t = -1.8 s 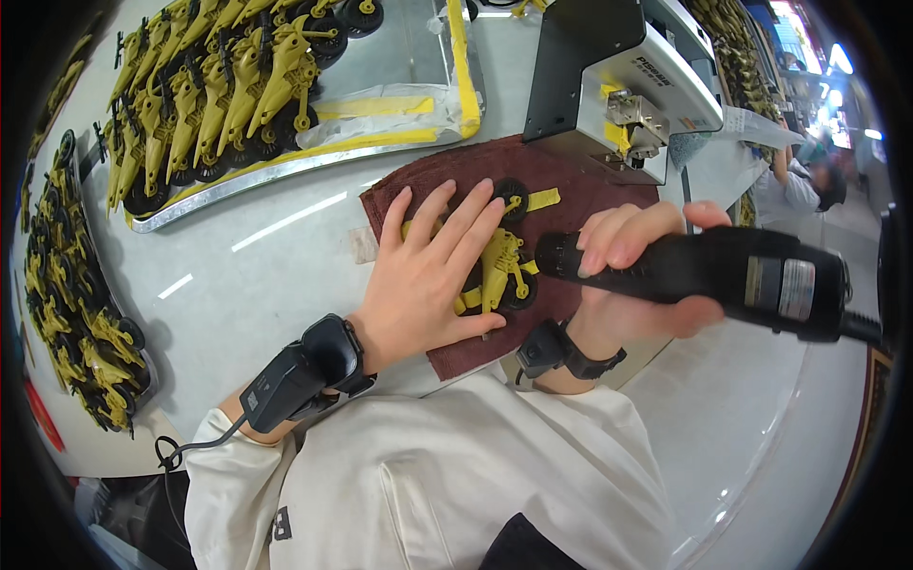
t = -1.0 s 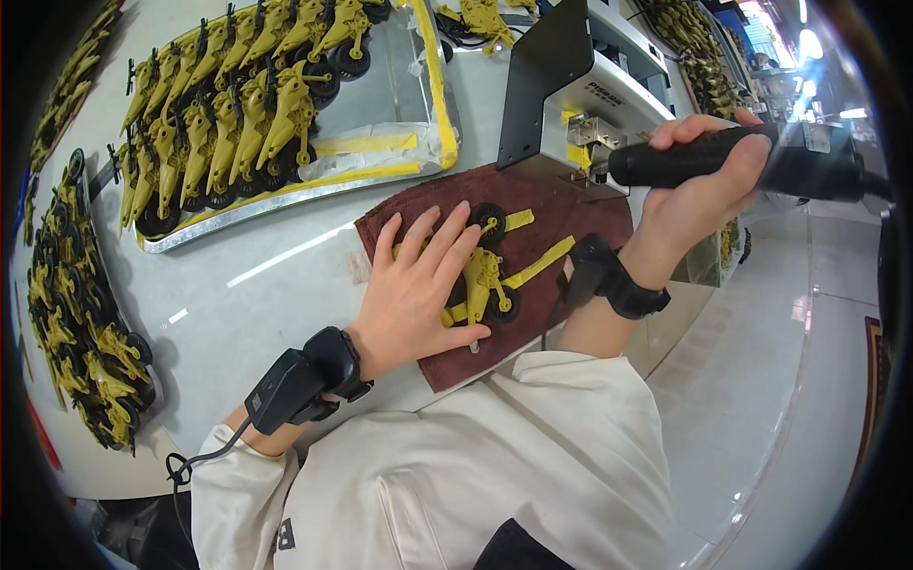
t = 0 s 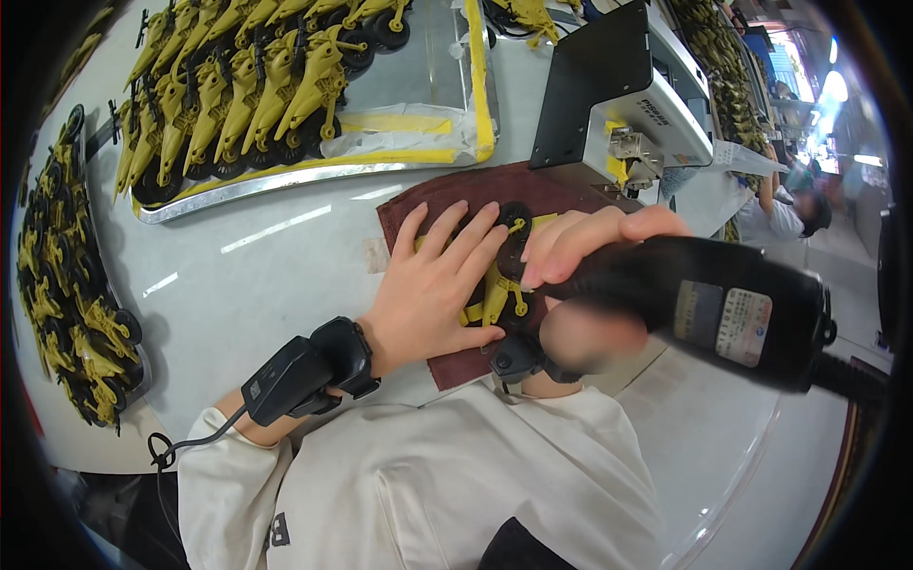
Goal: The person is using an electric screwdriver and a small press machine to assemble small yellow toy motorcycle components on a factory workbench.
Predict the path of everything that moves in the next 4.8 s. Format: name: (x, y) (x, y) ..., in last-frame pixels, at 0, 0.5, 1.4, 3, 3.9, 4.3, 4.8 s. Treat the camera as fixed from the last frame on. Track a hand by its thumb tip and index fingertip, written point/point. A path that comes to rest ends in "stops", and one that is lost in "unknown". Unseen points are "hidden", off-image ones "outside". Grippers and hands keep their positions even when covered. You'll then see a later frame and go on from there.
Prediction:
black electric screwdriver: (678, 292) (783, 243) (694, 223) (680, 342) (720, 343) (656, 389) (649, 400)
yellow toy motorcycle: (495, 282) (499, 275) (499, 275) (495, 264) stops
right hand: (640, 374)/(633, 206) (830, 260)/(808, 194) (732, 240)/(687, 158) (668, 409)/(675, 273) (724, 422)/(760, 271) (638, 470)/(691, 320) (629, 486)/(687, 347)

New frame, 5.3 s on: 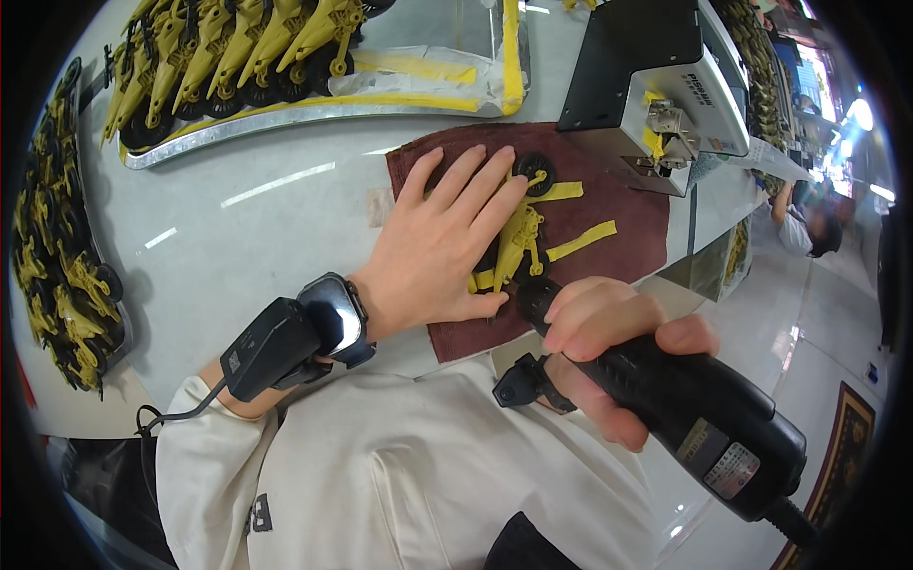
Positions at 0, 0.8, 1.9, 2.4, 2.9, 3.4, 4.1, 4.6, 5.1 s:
black electric screwdriver: (668, 392) (707, 240) (716, 286) (816, 200) (753, 336) (743, 269) (817, 257) (755, 303) (741, 276)
yellow toy motorcycle: (516, 231) (110, 174) hidden hidden hidden hidden hidden hidden hidden
yellow toy motorcycle: (325, 28) (325, 28) (327, 20) (504, 224) stops
left hand: (489, 285)/(522, 180) (202, 285)/(61, 163) (293, 70)/outside (490, 280)/(520, 184) (498, 290)/(514, 176) (496, 292)/(514, 181) (497, 287)/(512, 183) (496, 287)/(508, 170) (499, 288)/(511, 172)
right hand: (620, 476)/(681, 329) (722, 223)/(727, 187) (694, 277)/(716, 213) (831, 182)/(820, 143) (740, 413)/(774, 240) (748, 311)/(730, 168) (860, 283)/(854, 212) (756, 402)/(792, 199) (752, 372)/(753, 187)

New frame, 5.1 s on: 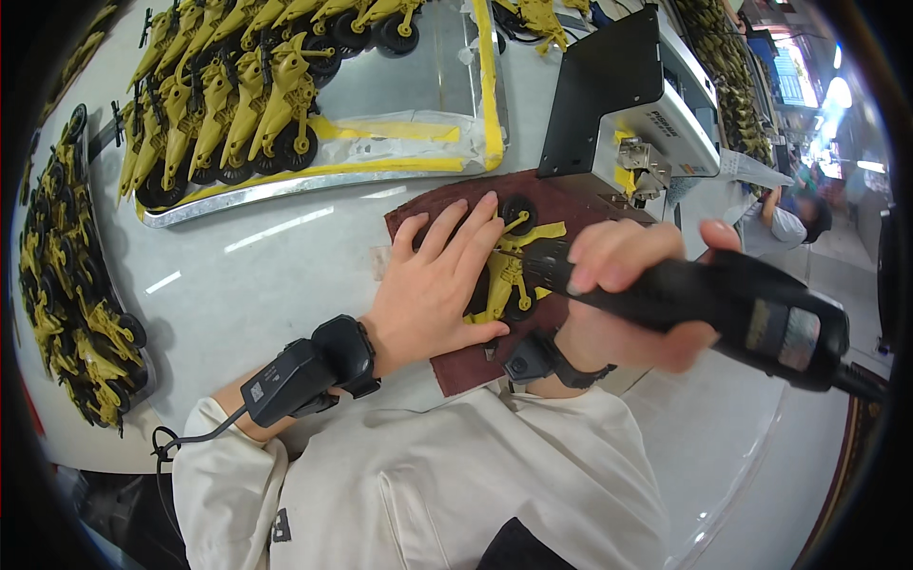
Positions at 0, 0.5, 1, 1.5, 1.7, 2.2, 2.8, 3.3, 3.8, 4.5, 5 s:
black electric screwdriver: (692, 299) (688, 280) (790, 273) (738, 272) (724, 238) (700, 186) (787, 227) (690, 396) (683, 371) (703, 330) (737, 319)
right hand: (707, 379)/(704, 218) (641, 325)/(647, 189) (831, 295)/(816, 223) (771, 303)/(744, 180) (748, 255)/(714, 151) (669, 181)/(663, 133) (807, 203)/(796, 175) (675, 457)/(733, 320) (684, 430)/(713, 312) (690, 356)/(713, 262) (752, 352)/(764, 248)

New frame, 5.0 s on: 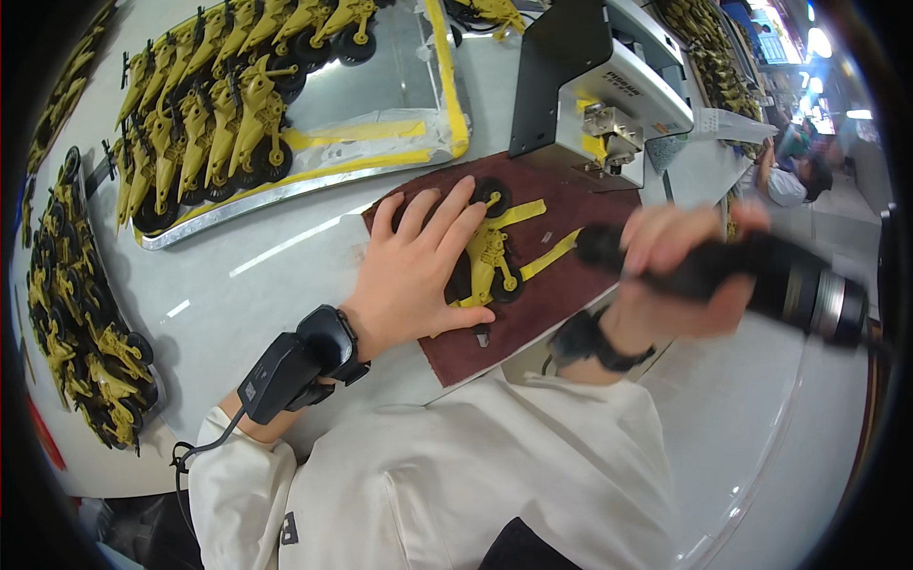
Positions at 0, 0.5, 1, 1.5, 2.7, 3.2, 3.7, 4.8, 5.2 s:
black electric screwdriver: (725, 271) (647, 337) (680, 303) (669, 227) (726, 280) (687, 281) (673, 264) (712, 280) (651, 253)
yellow toy motorcycle: (484, 252) (487, 254) (487, 265) (42, 323) hidden hidden hidden hidden hidden
yellow toy motorcycle: (347, 17) (347, 17) (347, 17) (347, 17) (480, 267) stops
left hand: (483, 312)/(477, 209) (485, 307)/(484, 207) (491, 317)/(506, 228) unknown
right hand: (745, 304)/(745, 191) (585, 370)/(639, 263) (732, 332)/(698, 248) (667, 211)/(674, 172) (736, 278)/(730, 184) (690, 310)/(687, 189) (670, 292)/(672, 183) (725, 288)/(720, 180) (627, 277)/(638, 157)

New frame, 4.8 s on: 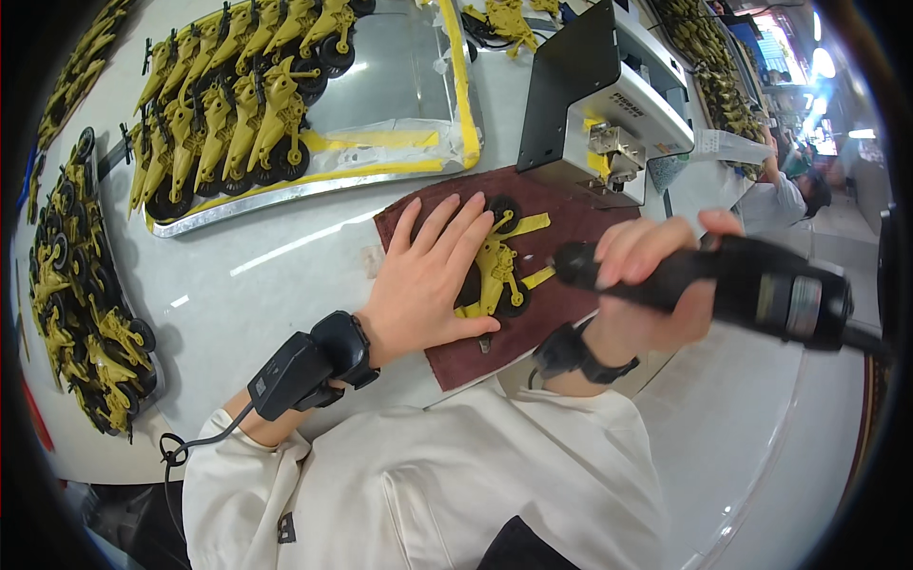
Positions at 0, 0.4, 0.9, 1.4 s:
black electric screwdriver: (706, 285) (650, 258) (738, 268) (714, 251)
right hand: (717, 291)/(715, 195) (628, 278)/(640, 172) (754, 258)/(755, 193) (719, 237)/(722, 166)

